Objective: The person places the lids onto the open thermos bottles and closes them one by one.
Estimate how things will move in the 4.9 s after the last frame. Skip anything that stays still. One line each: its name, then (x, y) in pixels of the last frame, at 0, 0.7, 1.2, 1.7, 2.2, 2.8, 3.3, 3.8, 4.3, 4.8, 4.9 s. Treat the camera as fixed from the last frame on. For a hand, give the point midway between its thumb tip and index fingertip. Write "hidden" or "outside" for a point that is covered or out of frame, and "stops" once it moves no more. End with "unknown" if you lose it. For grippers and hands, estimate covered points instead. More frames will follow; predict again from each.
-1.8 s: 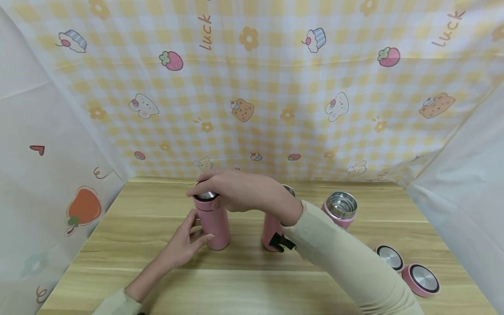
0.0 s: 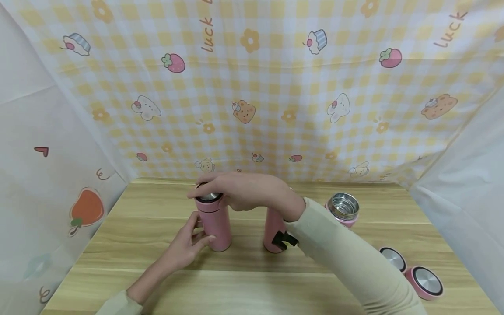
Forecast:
right hand: (205, 197) (200, 202) (202, 200) (200, 208) (199, 208) stops

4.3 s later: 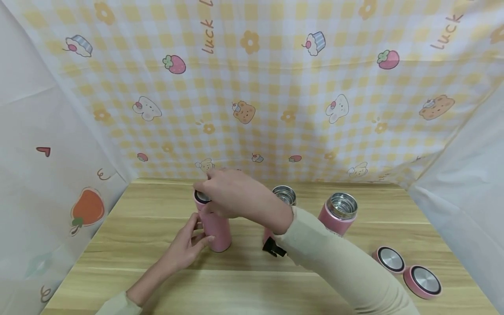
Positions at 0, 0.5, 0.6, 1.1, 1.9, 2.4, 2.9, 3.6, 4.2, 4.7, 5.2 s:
left hand: (208, 228) (209, 227) (209, 227) (209, 228) (210, 227) (209, 228) (210, 229) (200, 240) (226, 277) (255, 237) (271, 221)
right hand: (198, 207) (198, 204) (198, 204) (197, 203) (201, 201) (200, 202) (201, 202) (237, 186) (323, 181) (373, 205) (376, 235)

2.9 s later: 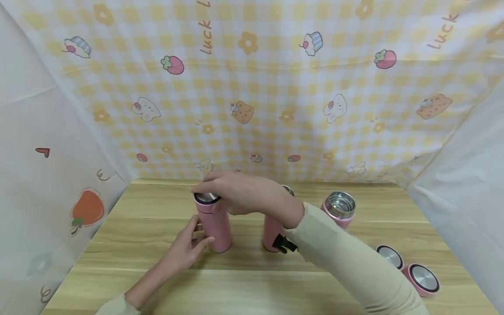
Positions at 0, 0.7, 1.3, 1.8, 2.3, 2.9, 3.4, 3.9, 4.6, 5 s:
pink thermos lid with steel top: (390, 256) (390, 256) (390, 256) (390, 256) (390, 256) (385, 258) (384, 259) (379, 262) (361, 282) (346, 287)
left hand: (209, 228) (199, 239) (224, 276) (254, 237) (270, 221) stops
right hand: (200, 202) (236, 186) (320, 180) (371, 204) (374, 234) (377, 262) (376, 265) (372, 265) (355, 287) (341, 292)

